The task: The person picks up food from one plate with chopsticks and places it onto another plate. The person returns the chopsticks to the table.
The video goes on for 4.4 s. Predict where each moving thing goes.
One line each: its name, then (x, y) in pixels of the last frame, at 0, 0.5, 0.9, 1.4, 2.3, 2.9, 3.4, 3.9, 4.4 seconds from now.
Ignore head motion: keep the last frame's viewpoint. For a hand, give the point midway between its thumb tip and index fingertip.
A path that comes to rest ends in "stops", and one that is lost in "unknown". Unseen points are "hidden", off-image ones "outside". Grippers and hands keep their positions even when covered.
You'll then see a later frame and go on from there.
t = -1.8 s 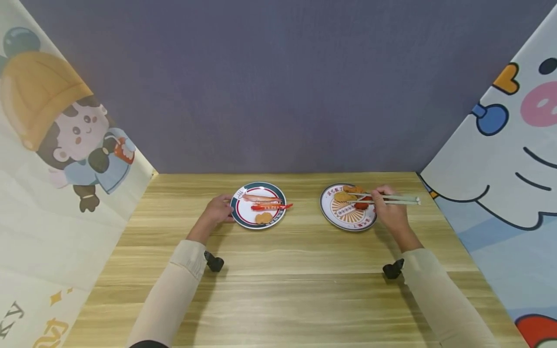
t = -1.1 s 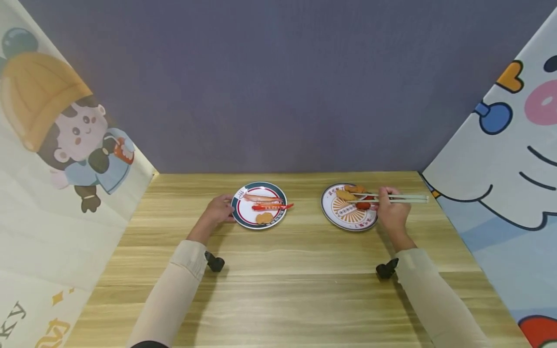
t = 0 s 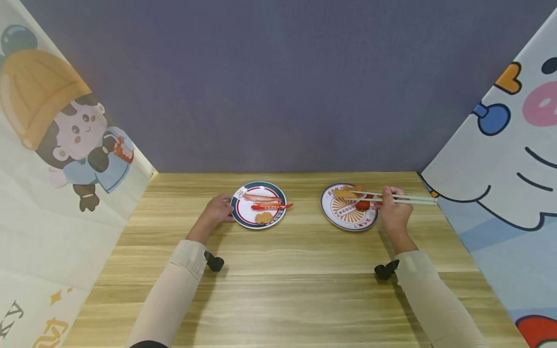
pale green chopsticks: (393, 198) (384, 194) (369, 192) (339, 193) (299, 202) (288, 205) (292, 204) (299, 202) (320, 202)
golden fried chicken wing: (345, 194) (333, 190) (319, 189) (295, 194) (258, 208) (250, 212) stops
right hand: (390, 190) (382, 185) (365, 183) (339, 184) (295, 195) (283, 199) (288, 197) (297, 196) (318, 194)

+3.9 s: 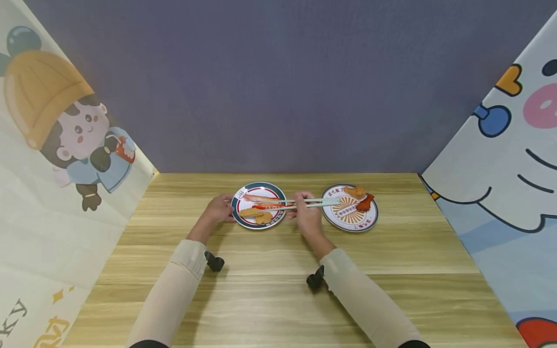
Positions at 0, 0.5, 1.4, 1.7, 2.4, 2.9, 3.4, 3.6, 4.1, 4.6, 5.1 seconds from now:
pale green chopsticks: (299, 203) (320, 202) (362, 199) (381, 200) (412, 197) (417, 194) (408, 196) (407, 197) (411, 201) (415, 201) (417, 201)
right hand: (297, 197) (318, 194) (358, 191) (375, 191) (405, 189) (409, 187) (403, 191) (405, 190) (407, 193) (409, 194) (413, 193)

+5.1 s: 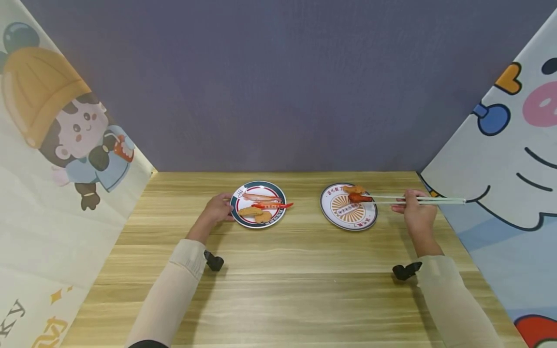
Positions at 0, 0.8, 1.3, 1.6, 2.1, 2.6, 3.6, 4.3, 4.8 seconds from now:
pale green chopsticks: (416, 200) (391, 197) (367, 193) (354, 191) (329, 191) (314, 194) (313, 191) (336, 184) (357, 183)
red-brown roasted drumstick: (359, 198) (336, 194) (317, 193) (306, 190) (287, 189) (275, 193) (271, 192) stops
right hand: (412, 192) (390, 189) (367, 184) (354, 182) (332, 183) (316, 186) (311, 184) (333, 176) (355, 175)

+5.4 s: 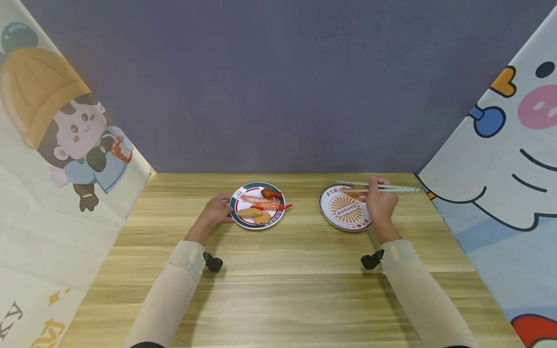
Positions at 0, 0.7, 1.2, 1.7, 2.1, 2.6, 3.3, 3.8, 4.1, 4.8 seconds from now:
pale green chopsticks: (378, 188) (383, 190) (380, 191) (382, 192) (387, 194) (390, 195) (388, 194) (378, 191) (369, 189) (338, 189)
orange breaded drumstick: (353, 192) (353, 192) (353, 192) (353, 192) (354, 193) (353, 192) (341, 188) (332, 185) (323, 183) (293, 186)
right hand: (376, 180) (382, 182) (379, 183) (382, 184) (388, 186) (391, 186) (389, 185) (381, 182) (371, 181) (339, 181)

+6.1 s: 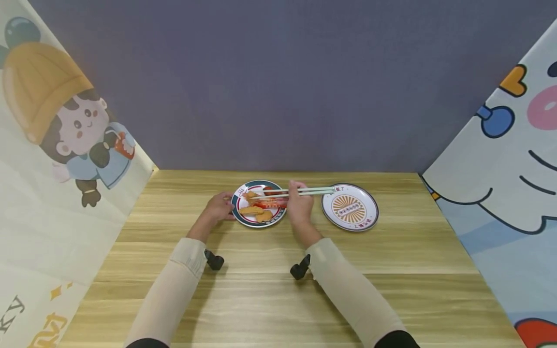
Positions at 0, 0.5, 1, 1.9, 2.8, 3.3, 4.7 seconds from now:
pale green chopsticks: (294, 192) (293, 194) (299, 194) (322, 200) (312, 265) (307, 280) (307, 288)
right hand: (292, 183) (292, 184) (297, 185) (313, 195) (300, 261) (301, 278) (309, 287)

